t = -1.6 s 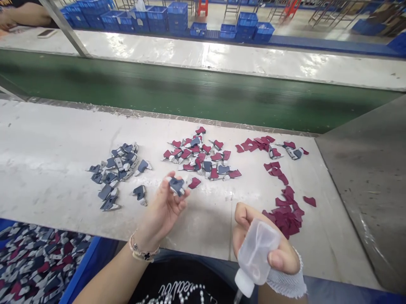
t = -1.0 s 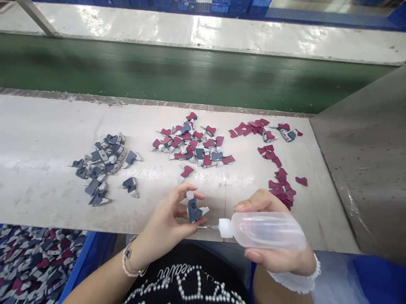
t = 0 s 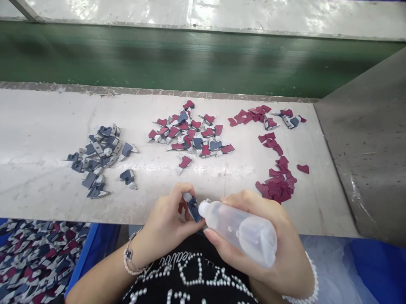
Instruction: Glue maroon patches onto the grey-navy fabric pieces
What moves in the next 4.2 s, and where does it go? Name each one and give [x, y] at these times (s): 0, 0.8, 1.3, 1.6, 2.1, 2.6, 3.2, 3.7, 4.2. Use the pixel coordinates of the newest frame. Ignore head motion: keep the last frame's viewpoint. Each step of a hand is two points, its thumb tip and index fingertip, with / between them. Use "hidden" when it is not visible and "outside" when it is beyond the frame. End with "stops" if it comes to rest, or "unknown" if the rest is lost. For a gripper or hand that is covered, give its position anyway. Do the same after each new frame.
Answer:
translucent plastic glue bottle: [240, 231] [242, 231] [246, 229] [244, 241] [245, 238] [248, 247] [252, 236] [252, 233] [276, 244]
left hand: [201, 216]/[195, 199] [200, 214]/[196, 196] [201, 214]/[197, 197] [196, 215]/[196, 198] [199, 215]/[196, 198] [202, 213]/[195, 197] [200, 207]/[193, 195] [201, 211]/[195, 197] [207, 218]/[191, 195]
right hand: [209, 227]/[223, 221] [209, 231]/[226, 223] [211, 229]/[229, 223] [206, 237]/[221, 225] [210, 240]/[225, 229] [210, 248]/[224, 235] [215, 232]/[230, 228] [218, 233]/[231, 222] [229, 239]/[238, 205]

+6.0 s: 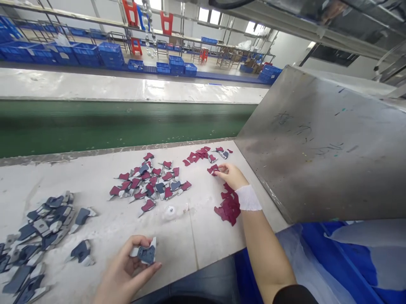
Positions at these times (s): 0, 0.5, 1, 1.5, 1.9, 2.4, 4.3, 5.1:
grey-navy fabric piece: [147, 253] [157, 253] [169, 242] [167, 241] [167, 242] [164, 244] [173, 266] [167, 260]
maroon patch: [215, 171] [213, 187] [172, 248] [173, 244] [170, 243] [168, 246] [173, 274] [190, 240]
left hand: [159, 255]/[148, 248] [169, 253]/[156, 252] [173, 249]/[167, 242] [173, 254]/[165, 236] [172, 251]/[167, 237] [170, 256]/[165, 242] [188, 287]/[179, 275] [169, 273]/[169, 271]
right hand: [216, 169]/[217, 166] [210, 186]/[211, 180] [175, 245]/[180, 241] [172, 237]/[177, 236] [170, 236]/[175, 237] [168, 237]/[176, 233] [180, 279]/[175, 271] [170, 268]/[166, 267]

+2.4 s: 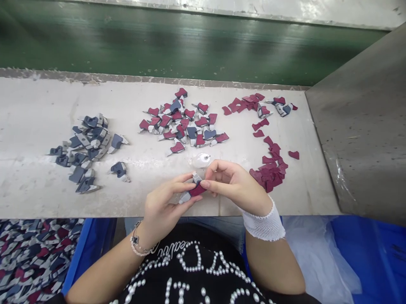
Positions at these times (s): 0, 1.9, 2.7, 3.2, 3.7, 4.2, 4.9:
translucent plastic glue bottle: [203, 160] [203, 160] [203, 160] [203, 160] [203, 160] [220, 164] [250, 174]
grey-navy fabric piece: [193, 187] [202, 209] [195, 201] [245, 170] hidden hidden hidden
grey-navy fabric piece: [119, 170] [119, 170] [119, 170] [119, 170] [123, 171] [159, 178] [180, 178]
maroon patch: [197, 190] [201, 216] [228, 194] [247, 178] hidden hidden hidden
left hand: [197, 198]/[194, 186] [216, 232]/[205, 217] [196, 212]/[195, 210] [168, 195]/[168, 177] [136, 174]/[127, 158] [164, 175]/[168, 164] [184, 182]/[185, 173]
right hand: [200, 182]/[207, 181] [208, 223]/[203, 213] [198, 210]/[194, 207] [246, 161]/[239, 167] [212, 167]/[209, 148] [216, 166]/[214, 151] [249, 185]/[237, 171]

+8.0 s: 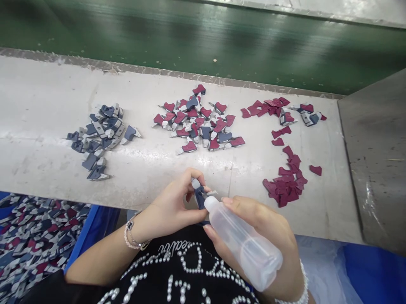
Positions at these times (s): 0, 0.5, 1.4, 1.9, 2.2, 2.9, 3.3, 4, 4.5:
translucent plastic glue bottle: [245, 241] [244, 247] [245, 254] [253, 248] [257, 245] [260, 240] [257, 241] [237, 201] [228, 181]
grey-navy fabric piece: [201, 193] [202, 194] [200, 194] [199, 194] [199, 194] [200, 194] [200, 194] [190, 186] [172, 189]
left hand: [210, 210]/[205, 189] [212, 213]/[205, 191] [208, 206]/[202, 187] [206, 203]/[201, 186] [209, 203]/[201, 186] [209, 204]/[202, 187] [210, 206]/[203, 188] [202, 197]/[191, 178] [182, 201]/[173, 183]
right hand: [211, 221]/[218, 213] [207, 226]/[218, 223] [208, 243]/[221, 234] [215, 232]/[227, 233] [218, 226]/[226, 220] [218, 221]/[226, 210] [216, 223]/[224, 207] unknown

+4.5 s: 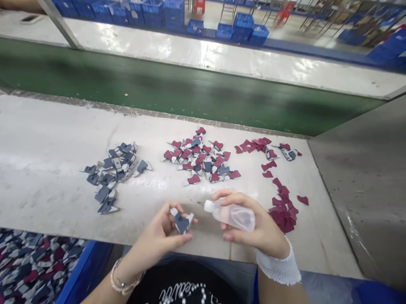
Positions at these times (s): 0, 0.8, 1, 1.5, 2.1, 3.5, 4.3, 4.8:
translucent plastic glue bottle: [233, 215] [200, 190] stops
grey-navy fabric piece: [181, 222] [194, 232] [202, 229] [211, 224] [212, 218] [213, 235] [214, 240] [214, 244]
maroon patch: hidden hidden [269, 210] [250, 219] [216, 223] [216, 241] [216, 245] [217, 251]
left hand: [192, 234]/[182, 215] [205, 246]/[194, 225] [213, 245]/[202, 226] [221, 233]/[211, 221] [215, 230]/[212, 219] [218, 252]/[215, 236] [218, 256]/[217, 242] [219, 261]/[218, 244]
right hand: [222, 235]/[221, 209] [257, 208]/[254, 201] [270, 212]/[263, 208] [246, 221]/[241, 218] [219, 225]/[220, 225] [227, 237]/[216, 229] [224, 239]/[220, 242] [226, 241]/[221, 245]

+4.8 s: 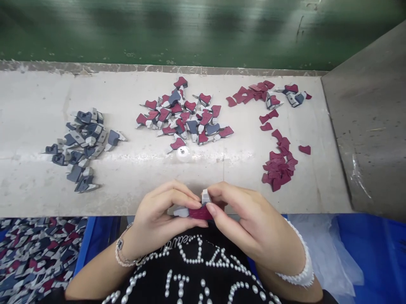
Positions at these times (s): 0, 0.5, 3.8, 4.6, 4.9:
translucent plastic glue bottle: [182, 153] [182, 153] [182, 153] [273, 189] [287, 198]
grey-navy fabric piece: [114, 138] [114, 138] [124, 138] [185, 168] [191, 182]
maroon patch: [200, 214] [196, 205] hidden hidden hidden
left hand: [204, 222]/[200, 208] [199, 212]/[194, 199] [126, 143]/[126, 127] [178, 162]/[184, 161] [207, 197]/[191, 170]
right hand: [209, 203]/[204, 207] [200, 203]/[198, 201] [207, 212]/[201, 181] [288, 183]/[256, 175] [300, 185]/[266, 188]

